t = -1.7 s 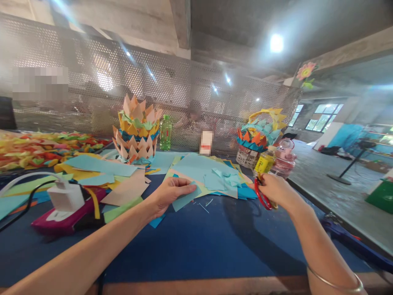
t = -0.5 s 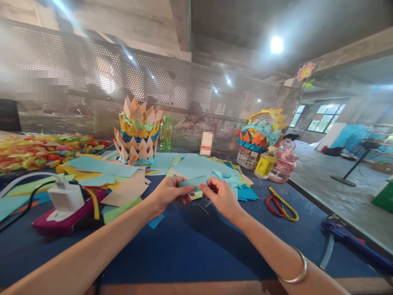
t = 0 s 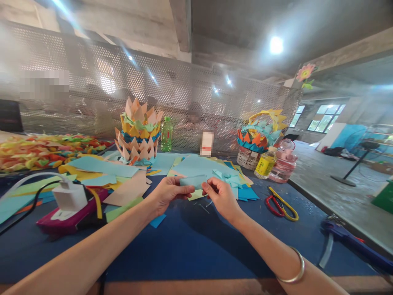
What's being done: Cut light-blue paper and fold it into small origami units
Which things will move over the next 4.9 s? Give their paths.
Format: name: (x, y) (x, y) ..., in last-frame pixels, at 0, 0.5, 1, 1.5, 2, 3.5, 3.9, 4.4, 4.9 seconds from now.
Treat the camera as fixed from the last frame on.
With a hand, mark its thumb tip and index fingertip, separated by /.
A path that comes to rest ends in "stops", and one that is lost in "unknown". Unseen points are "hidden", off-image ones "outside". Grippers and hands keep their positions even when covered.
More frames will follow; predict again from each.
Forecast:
small light-blue origami paper: (193, 182) (192, 183) (194, 189) (195, 190) (196, 191) (193, 181) stops
left hand: (197, 188)/(193, 189) (194, 183)/(191, 181) (194, 178)/(199, 183) (197, 184)/(202, 186) (198, 187)/(202, 186) (192, 195)/(195, 178) (193, 199)/(201, 177) (196, 199)/(201, 179) (194, 194)/(199, 179)
right hand: (203, 183)/(206, 192) (198, 191)/(203, 193) (204, 187)/(202, 187) (210, 182)/(204, 182) (208, 183)/(208, 175) (198, 195)/(195, 194) (199, 192)/(202, 196) (199, 193)/(203, 192) (197, 191)/(202, 199)

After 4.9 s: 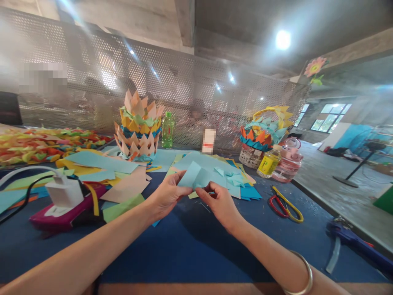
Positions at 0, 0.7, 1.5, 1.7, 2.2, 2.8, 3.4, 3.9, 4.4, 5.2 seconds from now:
small light-blue origami paper: (196, 178) (198, 177) (205, 174) stops
left hand: (196, 192)/(201, 176) (201, 190)/(201, 183) (194, 185)/(206, 184) (199, 186)/(203, 188) (200, 188)/(200, 186) (200, 185)/(197, 187) (199, 185)/(197, 186) (200, 184)/(194, 190) (202, 184)/(195, 191) (205, 183)/(199, 189)
right hand: (198, 189)/(203, 197) (202, 186)/(208, 196) (207, 183)/(205, 185) (206, 183)/(208, 189) (204, 184)/(208, 192) (204, 184)/(205, 189) (205, 183)/(207, 191) stops

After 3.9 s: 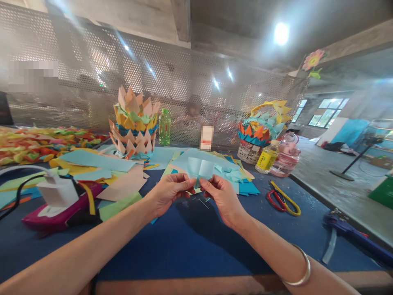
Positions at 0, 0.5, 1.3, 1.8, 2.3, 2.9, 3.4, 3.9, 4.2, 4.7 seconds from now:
left hand: (197, 180)/(192, 187) (199, 180)/(192, 188) (202, 179)/(196, 186) (201, 180)/(197, 187) (204, 187)/(202, 188) (199, 178)/(198, 186) (202, 180)/(198, 190) (205, 192)/(201, 196) (205, 193)/(201, 197) (202, 186)/(198, 190)

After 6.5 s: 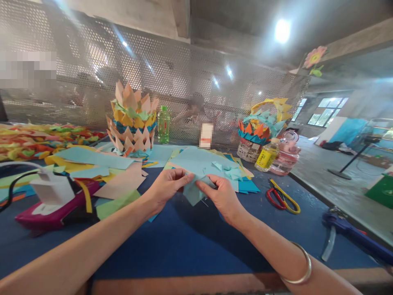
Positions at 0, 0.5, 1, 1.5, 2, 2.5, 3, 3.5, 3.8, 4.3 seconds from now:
small light-blue origami paper: (196, 188) (192, 180) (191, 176) (195, 175) (192, 170) (195, 172) (198, 171) (198, 171) (195, 170) (194, 169)
left hand: (195, 175)/(192, 182) (190, 169)/(189, 174) (190, 167)/(187, 175) (198, 178)/(196, 174) (193, 173)/(189, 169) (196, 176)/(192, 169) (198, 179)/(197, 177) (195, 177)/(195, 180) (194, 175)/(194, 175) (193, 175)/(189, 179)
right hand: (199, 183)/(198, 184) (196, 192)/(189, 191) (196, 186)/(196, 186) (201, 183)/(200, 185) (197, 183)/(207, 168) (197, 181)/(197, 185) (199, 179)/(202, 185) (197, 181)/(195, 186) (196, 184)/(196, 179) (204, 181)/(197, 181)

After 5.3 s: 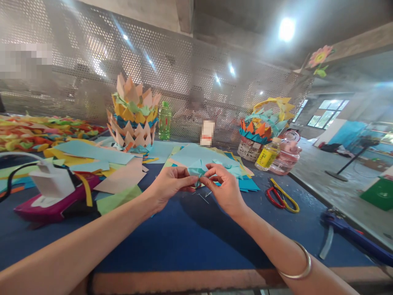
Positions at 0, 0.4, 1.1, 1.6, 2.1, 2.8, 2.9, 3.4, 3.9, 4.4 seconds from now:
small light-blue origami paper: (198, 170) (198, 169) (201, 172) (206, 171) (205, 170) (206, 171) (206, 171) (202, 171) stops
left hand: (200, 178)/(196, 181) (201, 178)/(197, 183) (203, 180)/(196, 186) (203, 181)/(202, 186) (202, 182)/(201, 187) (205, 183)/(200, 190) (205, 184)/(200, 190) (204, 182)/(199, 188) (202, 182)/(195, 187) (201, 180)/(194, 186)
right hand: (203, 178)/(204, 180) (202, 177)/(208, 172) (201, 178)/(202, 184) (206, 172)/(210, 182) (205, 173)/(208, 182) (203, 175)/(205, 183) (203, 175)/(205, 183) (200, 178)/(204, 172) (203, 176)/(204, 167) (204, 175)/(209, 164)

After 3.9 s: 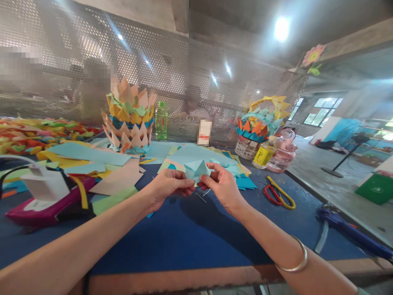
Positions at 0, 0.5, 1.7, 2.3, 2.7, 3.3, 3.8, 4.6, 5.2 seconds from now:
left hand: (198, 182)/(192, 186) (198, 179)/(191, 186) (196, 180)/(188, 183) (195, 178)/(194, 183) (193, 176)/(195, 180) (190, 172)/(193, 178) (191, 173)/(194, 180) (193, 176)/(191, 180) (194, 174)/(195, 181)
right hand: (200, 175)/(201, 167) (201, 175)/(205, 164) (196, 181)/(195, 179) (199, 179)/(197, 178) (201, 178)/(194, 176) (202, 179)/(192, 176) (201, 179)/(194, 177) stops

